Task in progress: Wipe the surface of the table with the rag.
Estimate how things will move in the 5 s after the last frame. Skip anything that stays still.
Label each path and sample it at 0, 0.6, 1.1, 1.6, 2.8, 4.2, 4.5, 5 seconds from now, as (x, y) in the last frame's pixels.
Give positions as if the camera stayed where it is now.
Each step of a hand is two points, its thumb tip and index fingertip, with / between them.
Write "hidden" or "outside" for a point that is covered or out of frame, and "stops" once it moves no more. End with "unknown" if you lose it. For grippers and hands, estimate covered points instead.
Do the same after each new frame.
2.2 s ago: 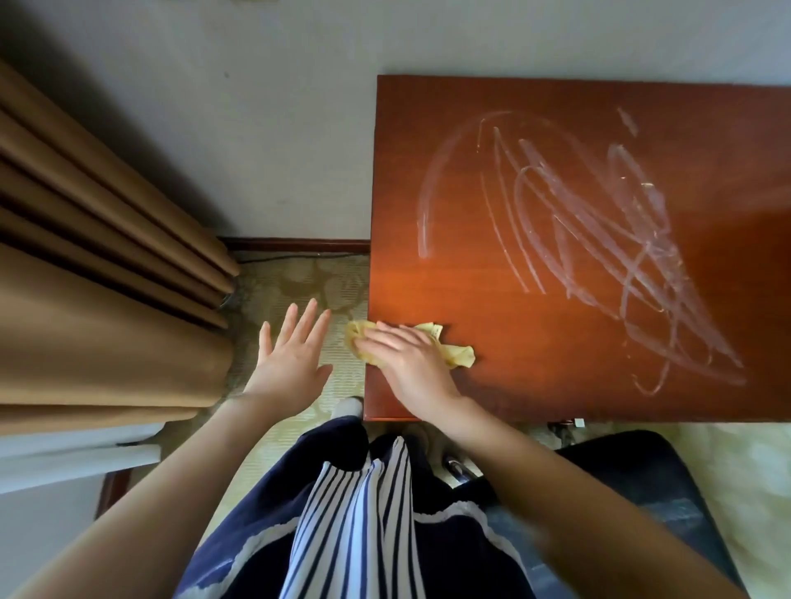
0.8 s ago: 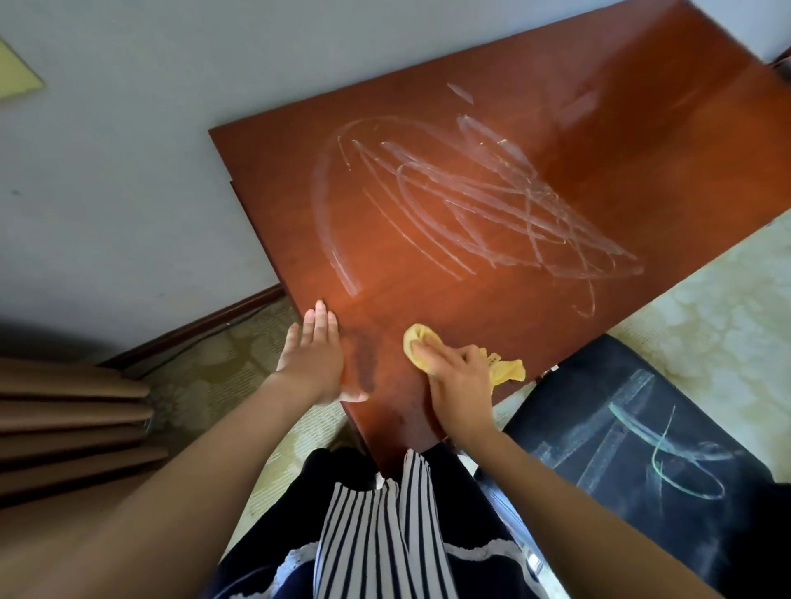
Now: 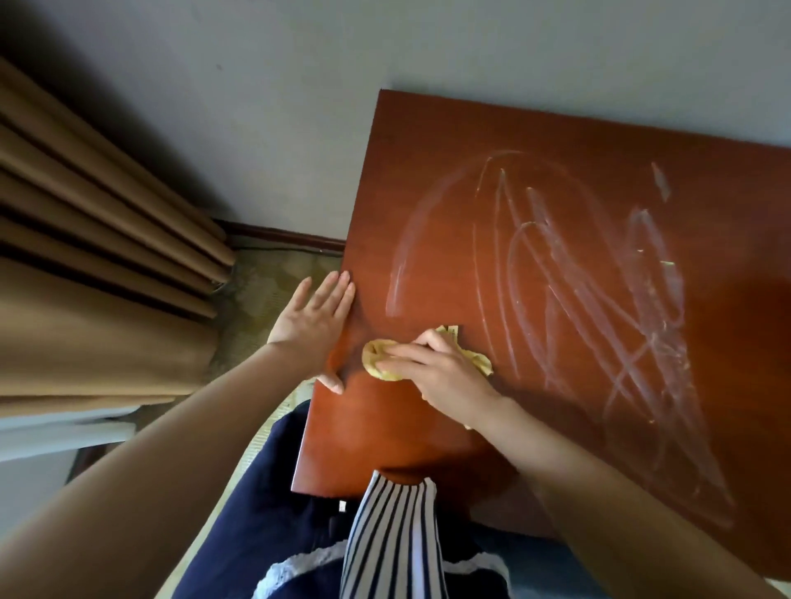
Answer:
yellow rag: (423, 356) (425, 231) (410, 324) (477, 423) (499, 418) (477, 399) (567, 488) (669, 488)
left hand: (346, 388)/(350, 274) (351, 388)/(349, 274) (342, 387)/(345, 276) (405, 418)/(385, 303) (400, 412)/(387, 302) (409, 381)/(422, 315) (448, 441)/(473, 358) (455, 461)/(491, 372)
right hand: (410, 363)/(380, 359) (414, 220)/(393, 199) (393, 330)/(369, 312) (461, 434)/(431, 410) (488, 423)/(462, 390) (439, 412)/(435, 369) (544, 506)/(528, 452) (646, 477)/(666, 428)

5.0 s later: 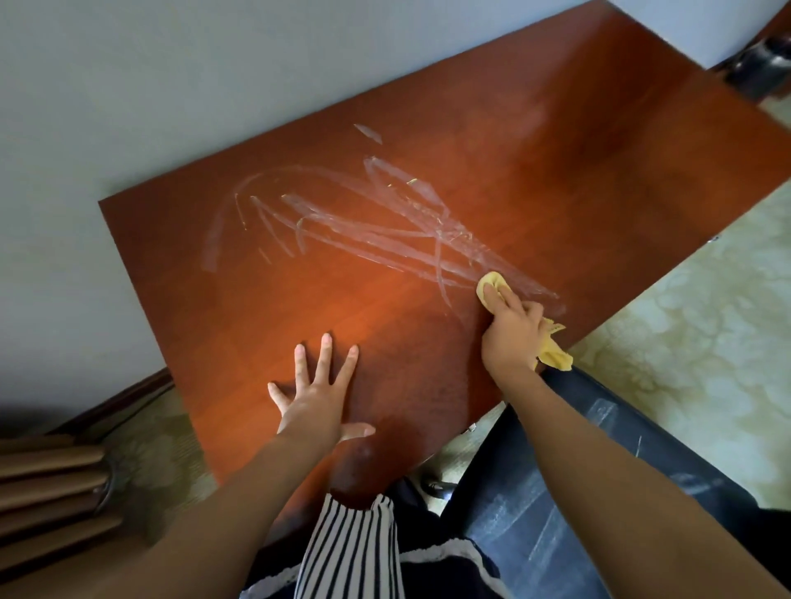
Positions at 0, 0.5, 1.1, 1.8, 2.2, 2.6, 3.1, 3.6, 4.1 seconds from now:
yellow rag: (519, 319) (437, 379) (535, 330) (521, 334) (460, 386) (524, 307) (506, 302) (443, 372) (473, 356)
right hand: (503, 325)/(490, 283) (403, 405)/(382, 379) (543, 342)/(516, 305) (505, 344)/(482, 304) (462, 420)/(420, 404) (521, 309)/(505, 280) (486, 303)/(462, 275) (434, 399)/(412, 375) (491, 334)/(496, 338)

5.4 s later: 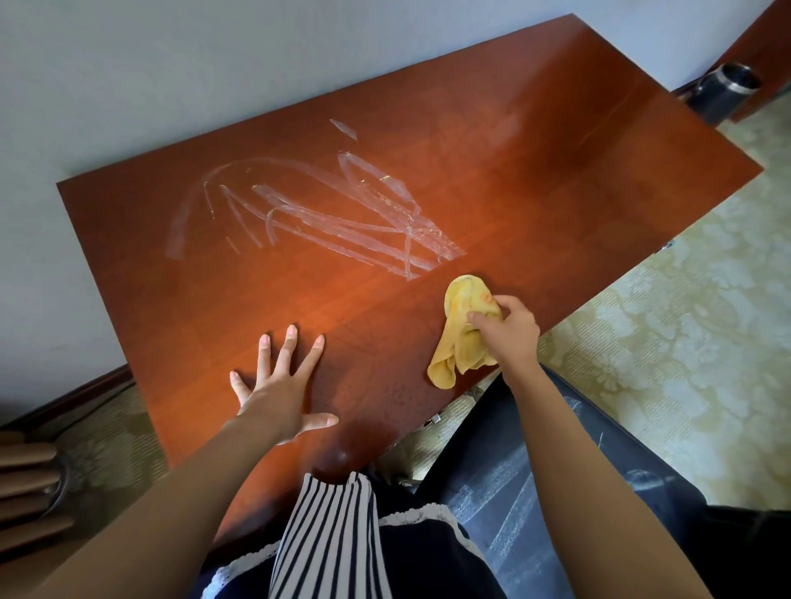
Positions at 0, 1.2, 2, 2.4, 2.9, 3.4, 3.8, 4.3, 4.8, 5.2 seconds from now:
yellow rag: (465, 329) (480, 280) (422, 285) (456, 344) (554, 291) (443, 308) (452, 331) (471, 250) (394, 261) (425, 286)
left hand: (341, 418)/(321, 334) (347, 396)/(317, 303) (346, 397)/(314, 303) (347, 398)/(316, 304) (347, 397)/(315, 303) (347, 397)/(316, 303) (337, 346)/(300, 272) (321, 285)/(295, 253) (307, 282)/(294, 260) (303, 281)/(293, 258)
right hand: (472, 314)/(490, 298) (457, 287)/(455, 268) (388, 312)/(382, 292) (446, 381)/(417, 356) (538, 290)/(524, 272) (416, 331)/(394, 304) (441, 344)/(414, 331) (461, 247)/(446, 226) (371, 267)/(355, 256) (410, 305)/(386, 291)

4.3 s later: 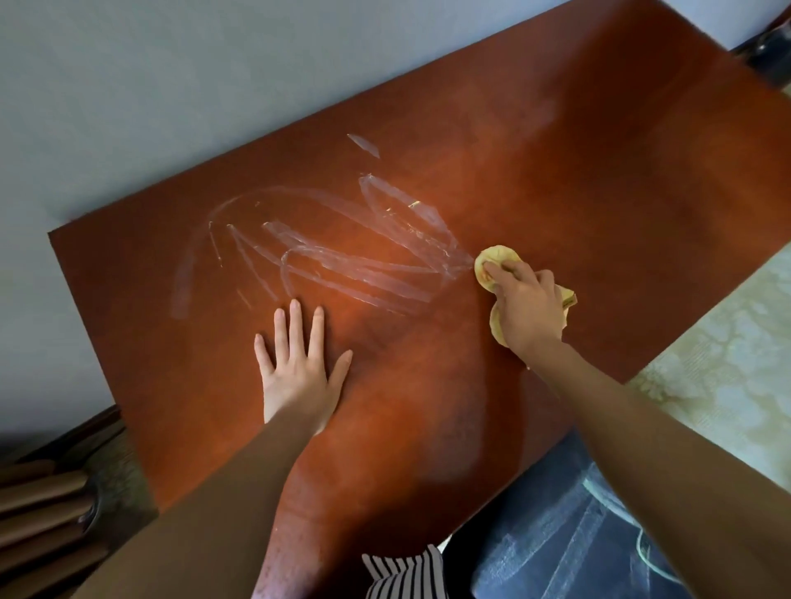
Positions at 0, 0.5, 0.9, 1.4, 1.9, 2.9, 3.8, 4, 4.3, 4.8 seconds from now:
yellow rag: (519, 290) (429, 310) (468, 342) (467, 228) (428, 257) (425, 194) (408, 317) (445, 281) (460, 203) (357, 184)
left hand: (347, 347)/(314, 305) (330, 341)/(314, 311) stops
right hand: (508, 287)/(489, 261) (403, 318)/(384, 305) (451, 364)/(422, 349) (446, 223)/(434, 207) (406, 263)/(387, 246) (410, 190)/(391, 176) (383, 336)/(363, 331) (436, 292)/(413, 281) (444, 206)/(428, 190) (336, 193)/(311, 180)

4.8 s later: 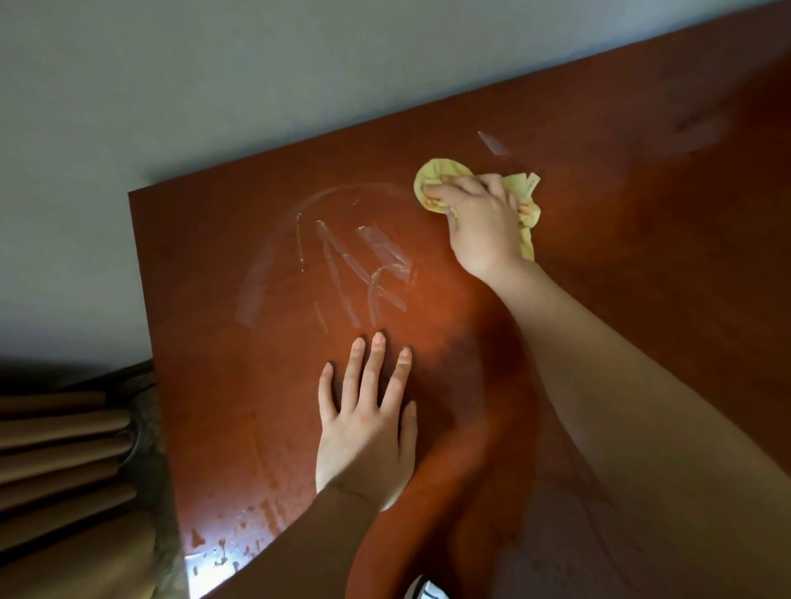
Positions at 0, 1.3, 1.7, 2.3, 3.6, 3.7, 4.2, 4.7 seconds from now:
yellow rag: (480, 200) (454, 303) (280, 373) (397, 335) (317, 374) (336, 348) (398, 180) (267, 216)
left hand: (407, 398)/(400, 352) (287, 390)/(296, 351) (174, 370)/(139, 334) (202, 357)/(155, 327) (194, 361)/(158, 325) (191, 362)/(156, 326) (191, 360)/(165, 322) (185, 362)/(166, 321)
right hand: (451, 207)/(424, 185) (430, 297)/(417, 264) (252, 397)/(215, 370) (390, 347)/(354, 319) (312, 406)/(269, 393) (340, 378)/(296, 360) (385, 188)/(362, 157) (251, 236)/(216, 216)

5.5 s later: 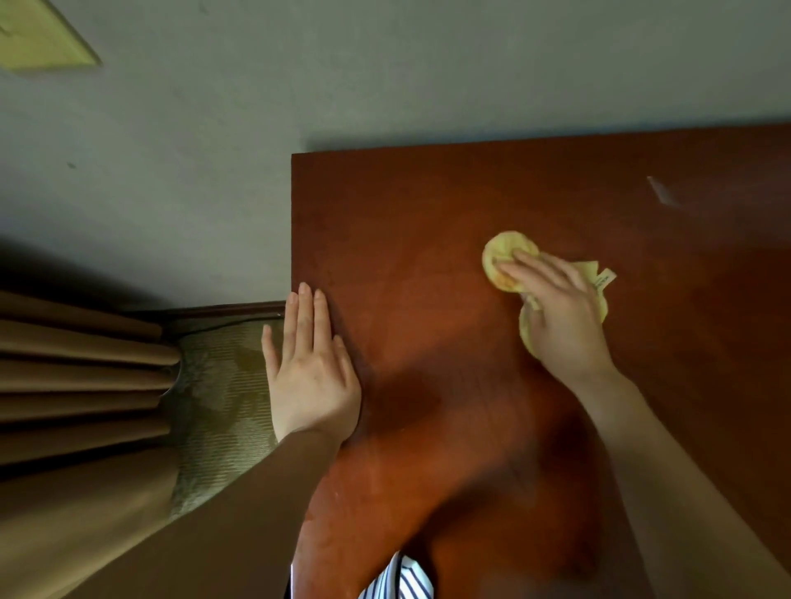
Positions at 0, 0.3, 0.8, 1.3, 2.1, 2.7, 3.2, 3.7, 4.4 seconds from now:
yellow rag: (545, 284) (524, 201) (402, 226) (489, 321) (727, 230) (588, 224) (632, 279) (683, 182) (560, 334)
left hand: (334, 333)/(313, 288) (334, 335)/(315, 289) (333, 336)/(316, 289) (341, 326)/(319, 288) (499, 259)/(474, 214) stops
right hand: (530, 302)/(502, 261) (505, 208)/(487, 169) (388, 247)/(350, 215) (479, 347)/(441, 304) (699, 225)/(707, 184) (553, 236)/(539, 205) (620, 298)/(584, 263) (668, 163)/(667, 133) (518, 328)/(502, 301)

